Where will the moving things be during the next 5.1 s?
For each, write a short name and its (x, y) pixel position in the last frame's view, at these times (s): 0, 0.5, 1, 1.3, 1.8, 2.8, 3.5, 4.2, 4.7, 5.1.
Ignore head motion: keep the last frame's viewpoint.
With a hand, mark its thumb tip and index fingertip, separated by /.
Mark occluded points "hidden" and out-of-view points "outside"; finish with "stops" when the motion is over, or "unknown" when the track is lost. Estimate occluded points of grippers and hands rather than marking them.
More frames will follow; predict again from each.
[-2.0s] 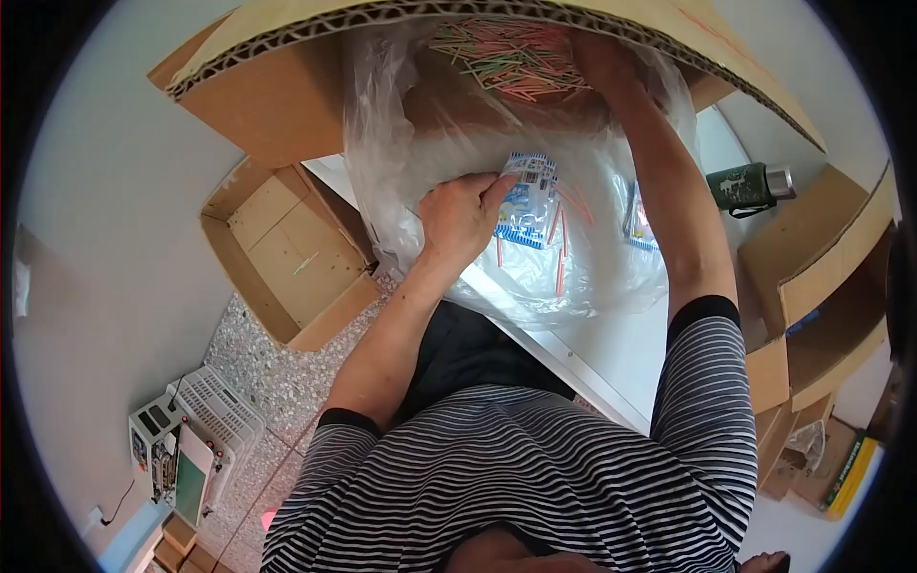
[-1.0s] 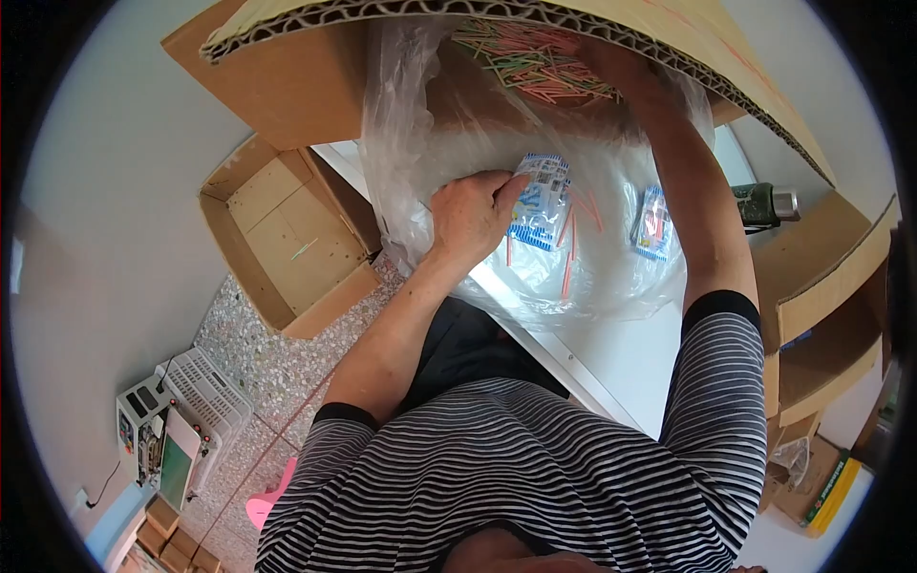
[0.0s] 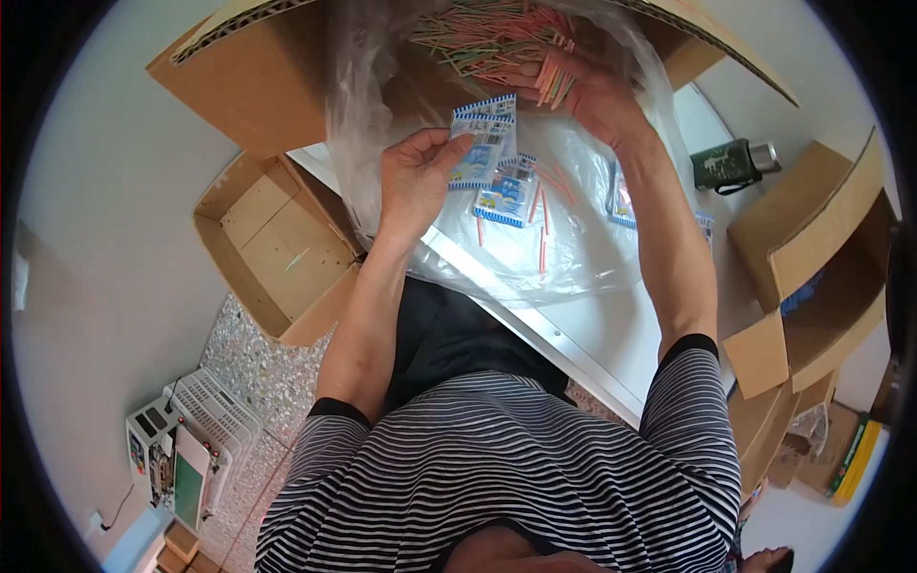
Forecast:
blue and clear plastic packet: (481, 145) (511, 171) (524, 172) (541, 187) (554, 203) (549, 186) (634, 195) stops
blue and clear plastic packet: hidden hidden hidden (515, 145) (515, 145) hidden (506, 169) (494, 154) (500, 132) (517, 38)
bunch of colored straws: (555, 77) (590, 111) (601, 112) (612, 115) (601, 132) (534, 179) (627, 195) hidden hidden hidden
left hand: (467, 138)/(468, 138) (481, 156)/(478, 154) (508, 155)/(507, 158) (528, 169)/(522, 185) (545, 182)/(537, 200) (532, 159)/(532, 144) (497, 169)/(471, 167) (479, 167)/(470, 167) (491, 149)/(488, 160) (482, 38)/(484, 48)
right hand: (559, 48)/(534, 43) (599, 95)/(580, 89) (617, 94)/(593, 86) (632, 98)/(603, 84) (622, 113)/(592, 105) (558, 117)/(522, 117) (636, 186)/(651, 166) (470, 25)/outside (528, 34)/(528, 17) (541, 35)/(537, 22)

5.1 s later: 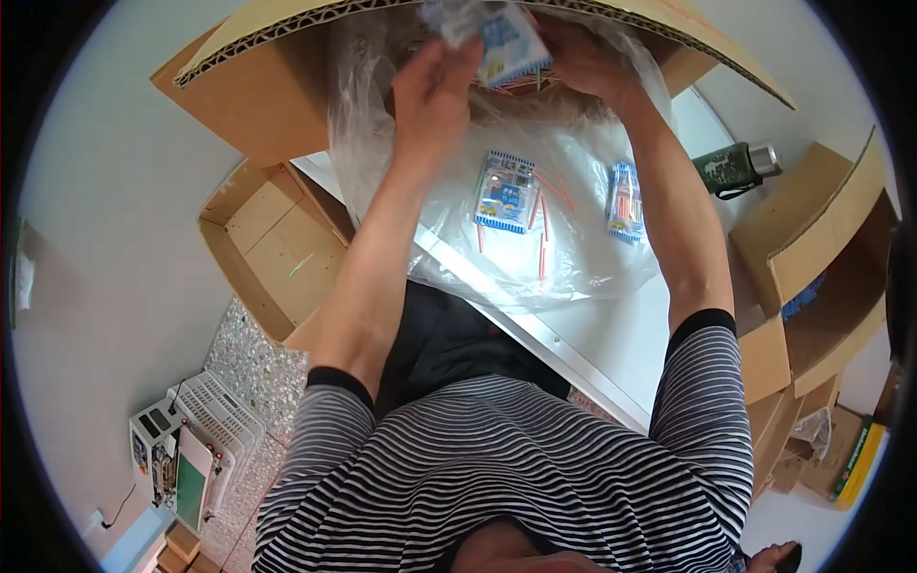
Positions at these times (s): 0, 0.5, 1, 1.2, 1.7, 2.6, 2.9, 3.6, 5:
blue and clear plastic packet: (504, 47) (553, 42) (560, 68) (537, 50) (529, 67) (535, 156) (524, 153) (526, 172) (541, 181)
bunch of colored straws: hidden (528, 111) (522, 132) (517, 133) (528, 156) (604, 125) (586, 132) (615, 125) (570, 141)
left hand: (469, 49)/(473, 58) (540, 35)/(534, 38) (549, 75)/(547, 76) (526, 53)/(530, 53) (525, 79)/(526, 83) (525, 158)/(525, 162) (524, 152)/(522, 153) (517, 158)/(520, 160) (534, 166)/(539, 172)
right hand: (531, 42)/(527, 28) (526, 88)/(508, 94) (517, 107)/(498, 116) (511, 123)/(495, 135) (521, 137)/(509, 149) (608, 109)/(586, 101) (588, 117)/(570, 108) (624, 109)/(596, 100) (593, 111)/(554, 117)

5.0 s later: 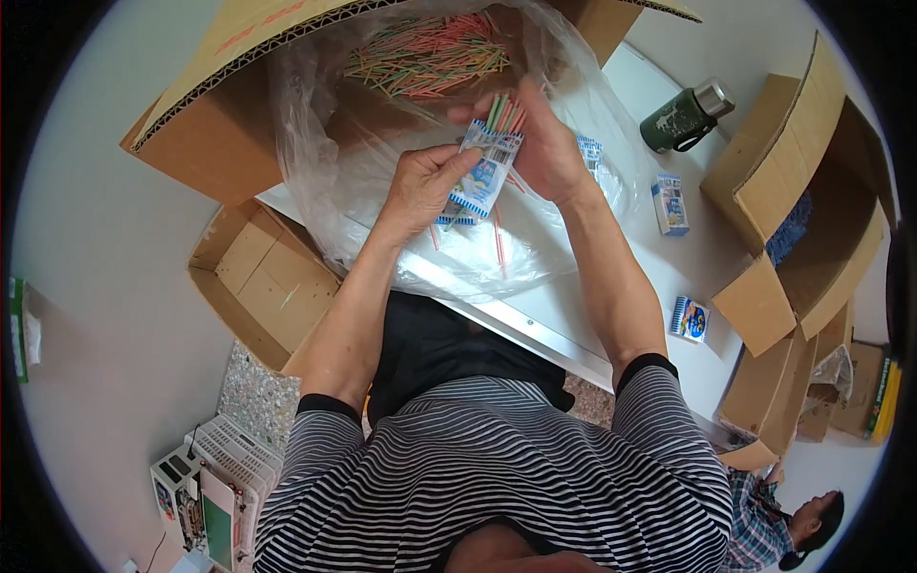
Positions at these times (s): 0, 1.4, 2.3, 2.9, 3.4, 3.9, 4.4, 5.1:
blue and clear plastic packet: (484, 168) (566, 139) (577, 170) stops
blue and clear plastic packet: (454, 212) (454, 212) (429, 170) (345, 125) (453, 36) (502, 55) (419, 59) (443, 99)
bunch of colored straws: (502, 122) (566, 145) hidden hidden hidden hidden hidden hidden
bunch of colored straws: hidden hidden hidden hidden (464, 100) (477, 129) (517, 95) (510, 139)
left hand: (476, 155)/(485, 160) (442, 151)/(422, 154) (438, 174)/(429, 180) (387, 151)/(389, 166) (422, 33)/(437, 42) (486, 51)/(485, 63) (406, 64)/(412, 67) (430, 97)/(437, 98)
right hand: (517, 89)/(482, 103) (589, 133)/(588, 130) (403, 39)/(400, 24) (428, 23)/(430, 5) (462, 101)/(452, 116) (466, 105)/(451, 125) (502, 99)/(488, 104) (507, 117)/(499, 120)

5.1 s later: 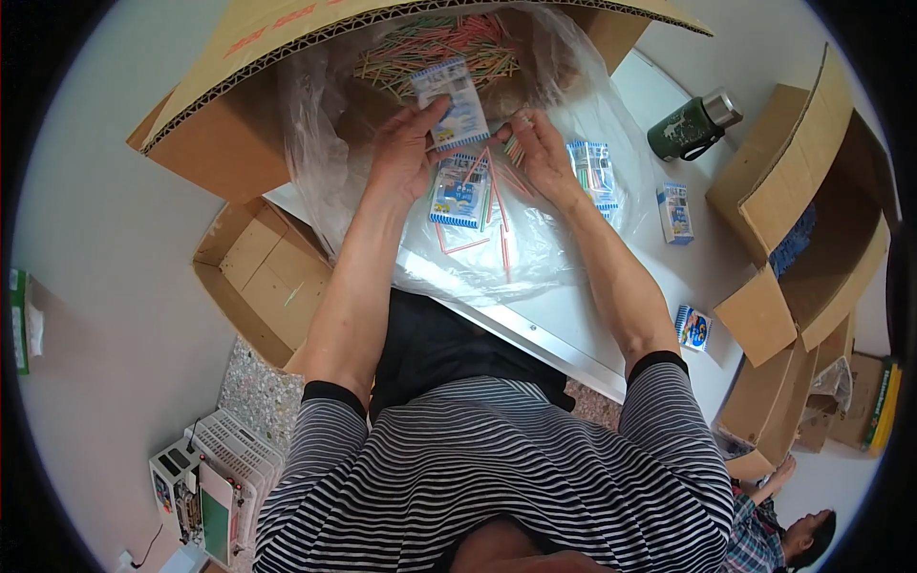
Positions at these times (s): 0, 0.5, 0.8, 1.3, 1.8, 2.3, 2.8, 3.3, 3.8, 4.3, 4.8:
blue and clear plastic packet: (451, 105) (479, 158) (500, 178) (499, 177) (488, 169) (577, 174) stops
blue and clear plastic packet: (460, 191) (460, 191) (460, 191) (460, 191) (460, 191) (460, 191) (454, 172) (443, 171) (378, 132) (433, 55) (475, 91)
bunch of colored straws: (517, 145) (554, 112) (548, 108) (534, 122) (486, 174) (576, 179) hidden hidden hidden hidden hidden
bunch of colored straws: hidden hidden hidden hidden hidden hidden hidden hidden hidden (480, 116) (473, 154)
left hand: (438, 101)/(445, 103) (475, 154)/(476, 168) (495, 171)/(498, 183) (497, 171)/(505, 182) (479, 155)/(485, 152) (451, 185)/(418, 193) (448, 176)/(432, 190) (428, 165)/(421, 165) (374, 137)/(381, 147) (409, 46)/(424, 51) (460, 82)/(474, 91)
right hand: (515, 123)/(506, 126) (586, 83)/(561, 79) (583, 77)/(555, 70) (565, 95)/(541, 94) (508, 133)/(486, 125) (576, 166)/(581, 159) (502, 93)/(501, 80) (450, 36)/(455, 4) (448, 48)/outside (462, 99)/(456, 110) (465, 137)/(453, 151)

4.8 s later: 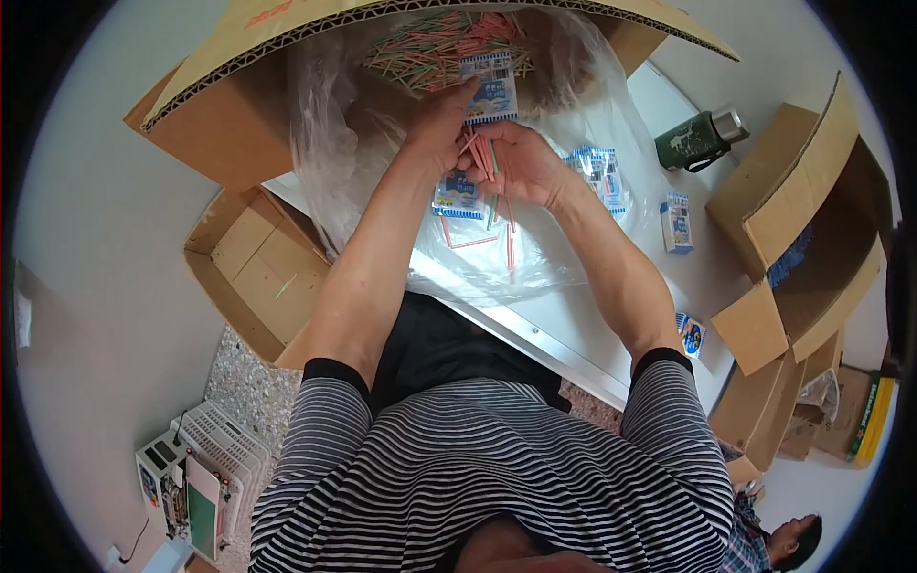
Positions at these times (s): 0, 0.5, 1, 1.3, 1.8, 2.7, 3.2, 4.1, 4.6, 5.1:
blue and clear plastic packet: (489, 89) (442, 84) (447, 116) (482, 140) (501, 170) (499, 166) (553, 158) (568, 186) stops
blue and clear plastic packet: (458, 192) (458, 192) (458, 192) (458, 192) (458, 192) (458, 192) (458, 192) (457, 169) (422, 134) (387, 92)
bunch of colored straws: (483, 153) (516, 146) (526, 143) (553, 130) (562, 107) (498, 168) (550, 161) hidden hidden hidden
left hand: (472, 79)/(486, 89) (426, 76)/(434, 86) (437, 102)/(442, 108) (475, 131)/(478, 139) (491, 157)/(497, 166) (493, 153)/(498, 151) (465, 163)/(437, 169) (441, 164)/(429, 172) (409, 150)/(408, 149) (376, 96)/(395, 106)
right hand: (476, 135)/(463, 148) (517, 111)/(501, 129) (517, 136)/(513, 143) (563, 106)/(544, 107) (591, 86)/(563, 82) (536, 96)/(492, 106) (560, 154)/(555, 148) (460, 34)/(461, 17) (465, 30)/(469, 2) (475, 60)/(475, 45)

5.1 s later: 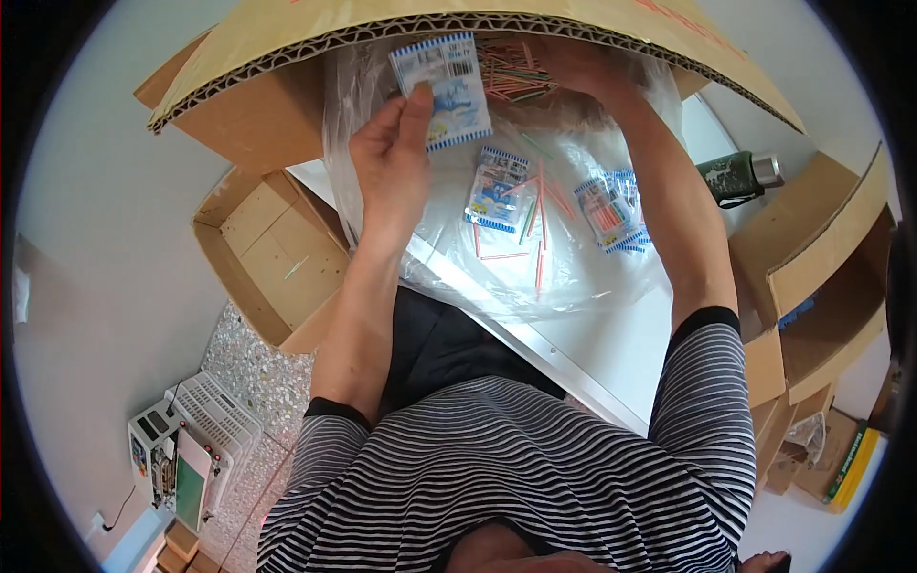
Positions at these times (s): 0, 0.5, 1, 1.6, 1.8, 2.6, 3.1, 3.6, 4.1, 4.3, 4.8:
blue and clear plastic packet: (441, 92) (589, 104) (513, 94) (536, 155) (540, 178) (553, 200) (556, 210) (559, 211) (552, 198) (547, 195) (542, 198)
bunch of colored straws: hidden (536, 175) (560, 161) (598, 149) (622, 135) (621, 134) (619, 138) (593, 144) (543, 152) (537, 155) (528, 163)
left hand: (426, 92)/(443, 105) (560, 84)/(558, 95) (470, 74)/(483, 81) (509, 124)/(514, 126) (516, 148)/(519, 160) (525, 174)/(526, 176) (530, 184)/(526, 191) (533, 184)/(533, 190) (526, 171)/(529, 163) (520, 167)/(525, 158) (515, 168)/(519, 159)
right hand: (527, 63)/(528, 46) (534, 138)/(511, 160) (556, 160)/(546, 156) (588, 140)/(580, 133) (628, 121)/(614, 112) (637, 119)/(618, 107) (636, 123)/(620, 110) (603, 131)/(582, 124) (587, 116)/(531, 121) (595, 113)/(537, 111) (633, 103)/(595, 110)

